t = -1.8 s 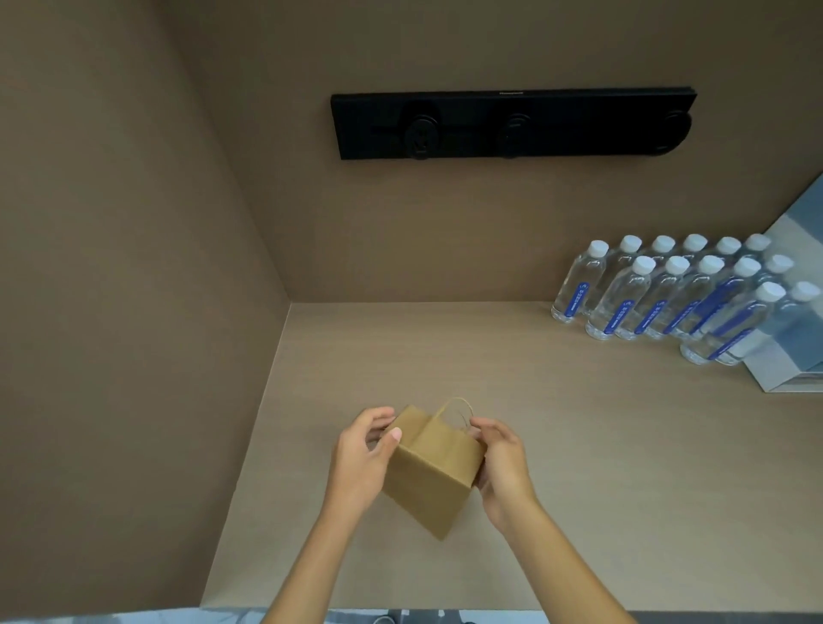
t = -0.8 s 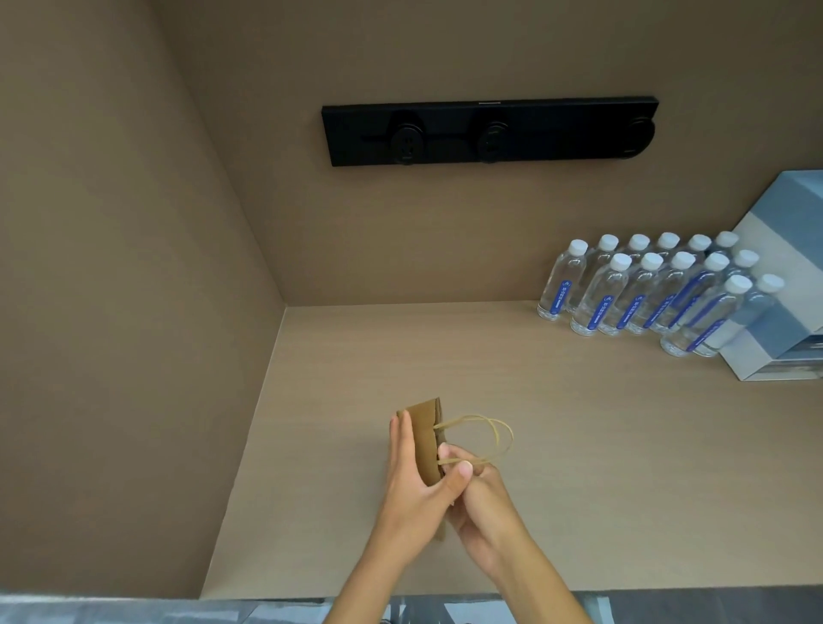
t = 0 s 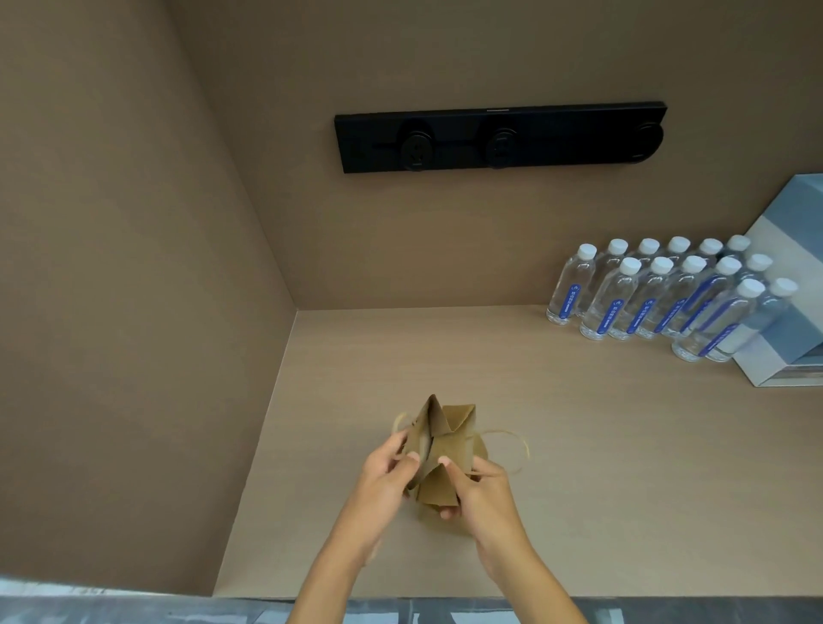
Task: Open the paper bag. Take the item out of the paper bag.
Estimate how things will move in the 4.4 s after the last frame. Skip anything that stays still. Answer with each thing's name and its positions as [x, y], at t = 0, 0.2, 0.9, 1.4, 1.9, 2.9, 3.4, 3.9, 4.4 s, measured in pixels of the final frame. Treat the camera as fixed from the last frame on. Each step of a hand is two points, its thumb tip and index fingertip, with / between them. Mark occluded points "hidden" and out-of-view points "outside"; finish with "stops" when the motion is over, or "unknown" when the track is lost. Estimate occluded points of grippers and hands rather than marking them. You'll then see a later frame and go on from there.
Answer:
brown paper bag: [442, 457] [439, 459] [443, 472] [442, 472] [441, 466] [482, 470] stops
blue and white paper cup: hidden hidden [432, 480] [432, 480] [432, 480] [454, 506] [453, 500] [453, 495] [452, 488]
thin black straw: hidden hidden [437, 476] [437, 476] [437, 476] hidden hidden hidden [468, 478]
left hand: [422, 455]/[436, 428] [412, 454]/[401, 474] [395, 420]/[381, 428] [392, 439]/[409, 440] [376, 455]/[394, 401] [420, 493]/[423, 422] [425, 493]/[432, 423] [421, 486]/[428, 422] [425, 481]/[430, 419]
right hand: [441, 457]/[429, 465] [442, 461]/[451, 490] [461, 518]/[459, 438] [464, 469]/[475, 486] [489, 456]/[495, 454] [474, 507]/[475, 496] [456, 491]/[456, 492] [450, 498]/[448, 508] [496, 469]/[509, 485]

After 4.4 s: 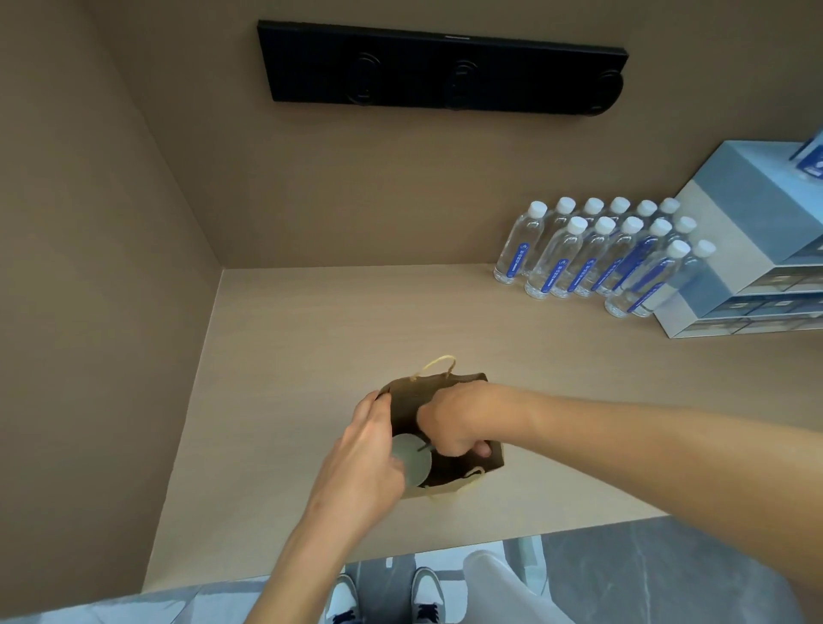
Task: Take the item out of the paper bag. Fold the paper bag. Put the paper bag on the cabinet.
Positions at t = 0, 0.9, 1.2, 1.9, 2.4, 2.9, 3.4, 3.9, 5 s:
brown paper bag: [440, 437] [439, 433] [439, 436] [437, 436] [420, 455] [413, 448] [408, 450] [424, 458] outside
left hand: [381, 455]/[385, 388] [385, 449]/[389, 382] [381, 447]/[389, 385] [420, 489]/[381, 376] [360, 442]/[397, 410] [402, 445]/[389, 412] [384, 441]/[386, 425] [390, 439]/[388, 445] outside
right hand: [454, 435]/[467, 450] [420, 465]/[410, 458] [436, 447]/[437, 455] [473, 481]/[477, 386] [467, 424]/[455, 410] [441, 435]/[443, 408] [443, 442]/[443, 418] [467, 448]/[463, 438] outside

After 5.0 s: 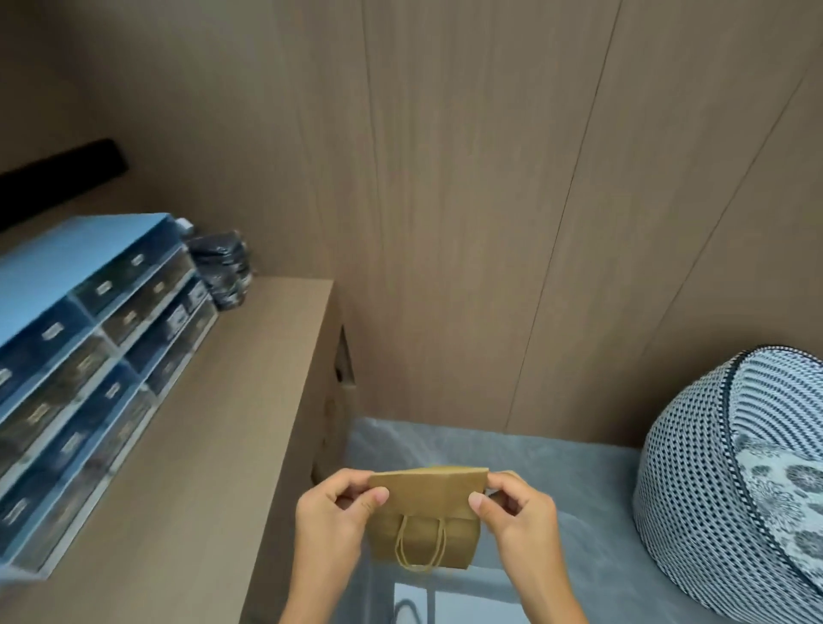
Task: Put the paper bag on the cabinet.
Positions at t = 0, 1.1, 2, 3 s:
brown paper bag: [427, 515] [325, 273] [209, 349] [216, 341]
left hand: [384, 499]/[387, 485] [303, 280]/[302, 275] [189, 370]/[188, 365] [195, 359]/[194, 353]
right hand: [469, 501]/[465, 498] [340, 263]/[335, 256] [210, 334]/[201, 326] [220, 327]/[215, 324]

